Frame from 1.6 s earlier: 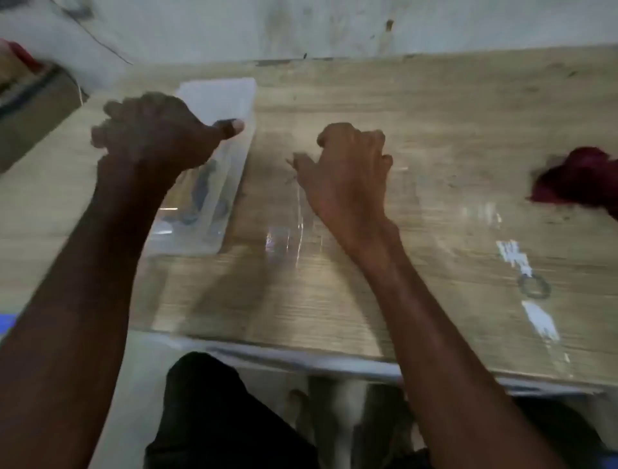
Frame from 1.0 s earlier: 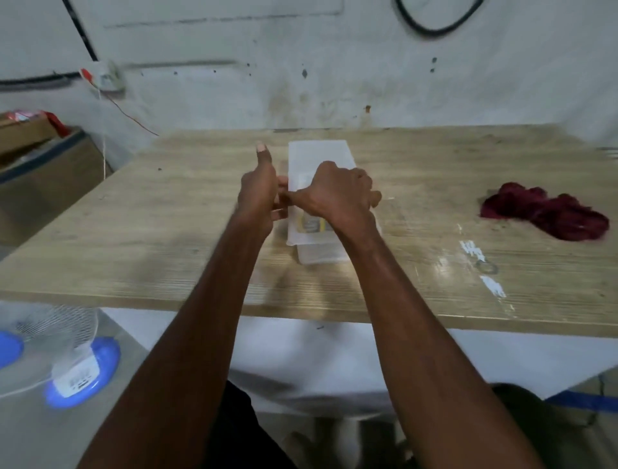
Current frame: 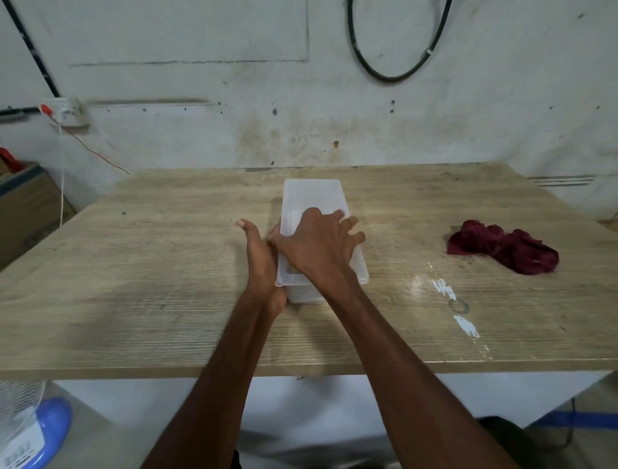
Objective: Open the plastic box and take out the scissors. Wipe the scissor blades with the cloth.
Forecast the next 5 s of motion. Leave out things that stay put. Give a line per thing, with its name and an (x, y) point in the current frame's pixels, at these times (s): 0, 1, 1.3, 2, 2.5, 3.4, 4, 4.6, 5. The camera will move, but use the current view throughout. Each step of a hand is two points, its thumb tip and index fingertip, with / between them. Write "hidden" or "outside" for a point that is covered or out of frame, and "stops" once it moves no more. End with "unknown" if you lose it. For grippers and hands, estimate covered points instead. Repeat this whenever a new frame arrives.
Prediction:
clear plastic box: (319, 247) (314, 247) (311, 243) (322, 227) (310, 239) stops
translucent plastic lid: (319, 230) (316, 229) (329, 220) (308, 285) (321, 275) stops
yellow and grey scissors: hidden hidden hidden (324, 225) (312, 238) (305, 241) (326, 212) (444, 236) (445, 237)
left hand: (241, 217)/(298, 216) (268, 224)/(305, 224) (300, 230)/(316, 224) (295, 238)/(304, 225) (276, 198)/(284, 219) (290, 221)/(291, 233) (286, 213)/(269, 228) (444, 229)/(450, 235) (447, 220)/(445, 233)
right hand: (268, 233)/(305, 229) (267, 229)/(289, 217) (306, 209)/(319, 202) (369, 259)/(360, 263) (340, 239)/(331, 247) (318, 211)/(336, 209) (335, 201)/(339, 202) (451, 236)/(455, 236) (454, 246)/(463, 246)

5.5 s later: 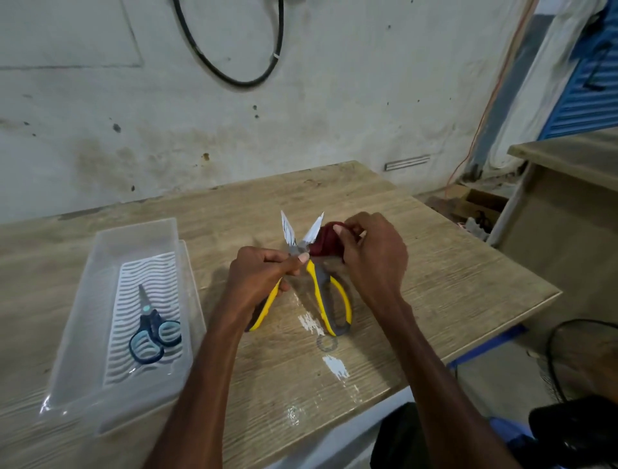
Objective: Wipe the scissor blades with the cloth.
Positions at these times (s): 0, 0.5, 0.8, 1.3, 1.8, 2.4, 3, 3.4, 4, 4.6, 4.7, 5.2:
maroon cloth: (343, 242) (359, 255) (365, 253) (372, 253) stops
left hand: (308, 252)/(300, 265) (307, 255)/(301, 266) (308, 260)/(302, 267) (307, 252)/(296, 266) (308, 256)/(297, 266) (312, 258)/(301, 266) (317, 258)/(301, 274) (309, 259)/(293, 280) (303, 260)/(293, 277) (317, 260)/(300, 274) (318, 261)/(296, 277) (308, 259)/(289, 280)
right hand: (336, 231)/(343, 232) (315, 227)/(315, 239) (307, 250)/(296, 246) (297, 244)/(293, 246) (300, 242)/(295, 240) (308, 245)/(308, 248) (309, 247)/(310, 240) (302, 253)/(304, 251) (306, 256)/(306, 254) (325, 232)/(325, 236) (317, 242)/(317, 243) (307, 258)/(307, 252)

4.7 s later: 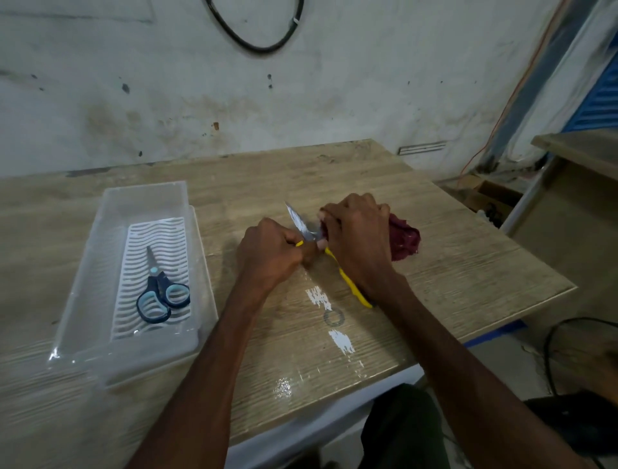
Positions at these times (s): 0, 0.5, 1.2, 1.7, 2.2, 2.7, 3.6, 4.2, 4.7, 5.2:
yellow and grey scissors: (312, 245) (309, 243) (313, 245) (305, 234) (304, 240) stops
maroon cloth: (391, 237) (387, 236) (366, 228) (362, 225) (376, 231) (384, 236) (383, 233) (365, 228) (390, 234) (387, 235)
left hand: (329, 235)/(305, 250) (320, 233)/(298, 253) (326, 236)/(309, 246) (319, 226)/(306, 239) (322, 231)/(306, 240) (312, 234)/(301, 244) (330, 234)/(303, 250) stops
right hand: (330, 216)/(330, 218) (318, 232)/(318, 226) (364, 196)/(363, 193) (364, 194)/(369, 192) (312, 224)/(309, 215) (312, 230)/(312, 234) (332, 227)/(334, 233) (371, 210)/(371, 203) (323, 220)/(320, 220) (330, 219)/(330, 221)

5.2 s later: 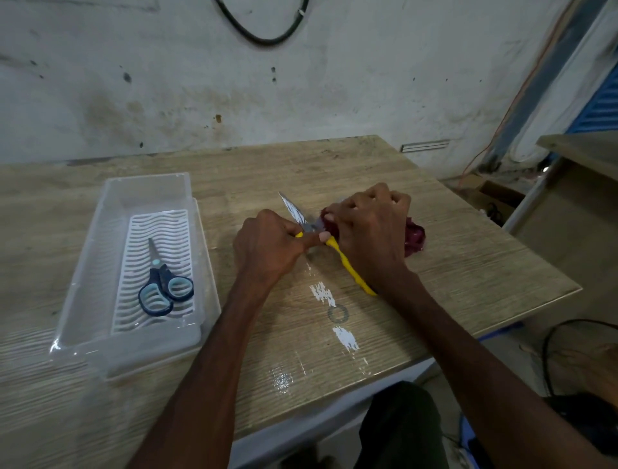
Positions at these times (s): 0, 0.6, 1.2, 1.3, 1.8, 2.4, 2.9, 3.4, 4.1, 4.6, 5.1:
yellow and grey scissors: (312, 235) (312, 236) (315, 236) (311, 236) (313, 241) (322, 232) (332, 240) (331, 244) (313, 244) (309, 242) (298, 233)
maroon cloth: (394, 232) (362, 226) (398, 234) (399, 235) (364, 225) (365, 229) (364, 238) (366, 236) (381, 225) (375, 222) (374, 238)
left hand: (333, 226)/(308, 235) (332, 225)/(307, 247) (330, 230)/(308, 242) (326, 231)/(306, 241) (334, 231)/(310, 245) (335, 225)/(320, 239) (349, 236)/(330, 248) (347, 239)/(326, 254) (331, 238)/(311, 250) (317, 231)/(312, 245) (306, 207)/(301, 227)
right hand: (336, 214)/(336, 216) (364, 201)/(364, 196) (334, 222)/(332, 222) (325, 233)/(324, 230) (368, 200)/(369, 198) (361, 207)/(356, 210) (353, 237)/(334, 231) (358, 235)/(342, 226) (382, 203)/(377, 196) (378, 184)/(371, 194) (364, 213)/(360, 215)

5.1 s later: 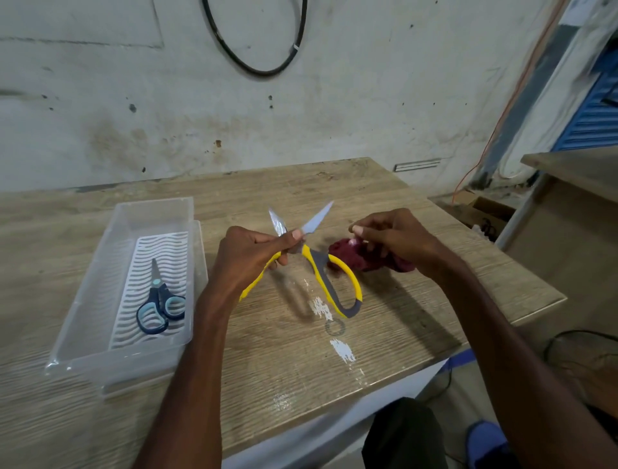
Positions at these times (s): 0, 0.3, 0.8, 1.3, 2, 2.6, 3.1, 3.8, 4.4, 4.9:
yellow and grey scissors: (295, 251) (302, 258) (305, 261) (319, 278) (322, 279) (320, 285) (325, 278) stops
maroon cloth: (367, 254) (355, 266) (354, 266) (376, 246) (369, 255) (379, 251) (376, 251) (385, 251) (385, 253) (379, 252)
left hand: (302, 227)/(298, 246) (313, 241)/(303, 259) (317, 245)/(305, 260) (333, 264)/(320, 276) (339, 277)/(317, 283) (337, 276)/(311, 282) (338, 275)/(318, 282) (342, 275)/(317, 284) stops
right hand: (357, 232)/(353, 233) (353, 246)/(352, 237) (336, 257)/(340, 238) (348, 201)/(355, 216) (315, 264)/(312, 252) (307, 265)/(302, 258) (312, 264)/(311, 257) (312, 252)/(310, 250) (308, 246)/(309, 242) (298, 232)/(300, 229)

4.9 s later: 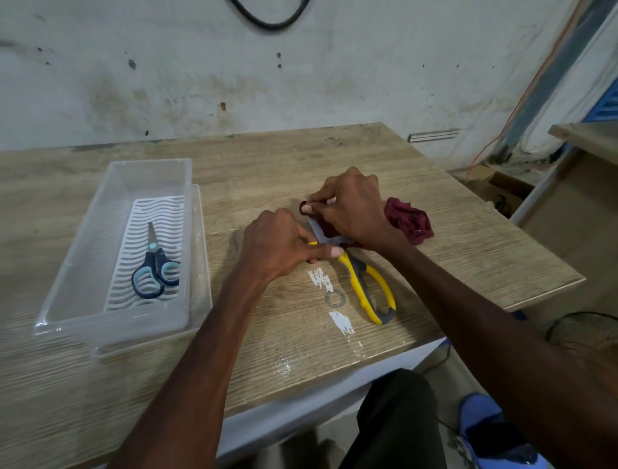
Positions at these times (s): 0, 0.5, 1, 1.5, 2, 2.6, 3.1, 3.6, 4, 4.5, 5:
yellow and grey scissors: (331, 249) (332, 247) (322, 235) stops
maroon cloth: (386, 222) (370, 221) (369, 219) (375, 220) (376, 219) (363, 218) (362, 214) (360, 213) (369, 217) (367, 217) (372, 219)
left hand: (346, 243)/(323, 251) (347, 242)/(321, 253) (325, 224)/(311, 238) (343, 234)/(317, 237) (342, 235)/(320, 231) (343, 233)/(316, 236) (341, 237)/(311, 244) (336, 231)/(313, 238) (337, 231)/(318, 232) (336, 230)/(316, 232) (336, 232)/(312, 239)
right hand: (301, 199)/(304, 196) (302, 192)/(307, 190) (310, 204)/(311, 211) (306, 216)/(303, 209) (299, 201)/(296, 200) (299, 197)/(292, 197) (309, 181)/(303, 181) (306, 212)/(303, 199) (313, 215)/(313, 208) (308, 213)/(308, 205) (306, 206)/(305, 204)

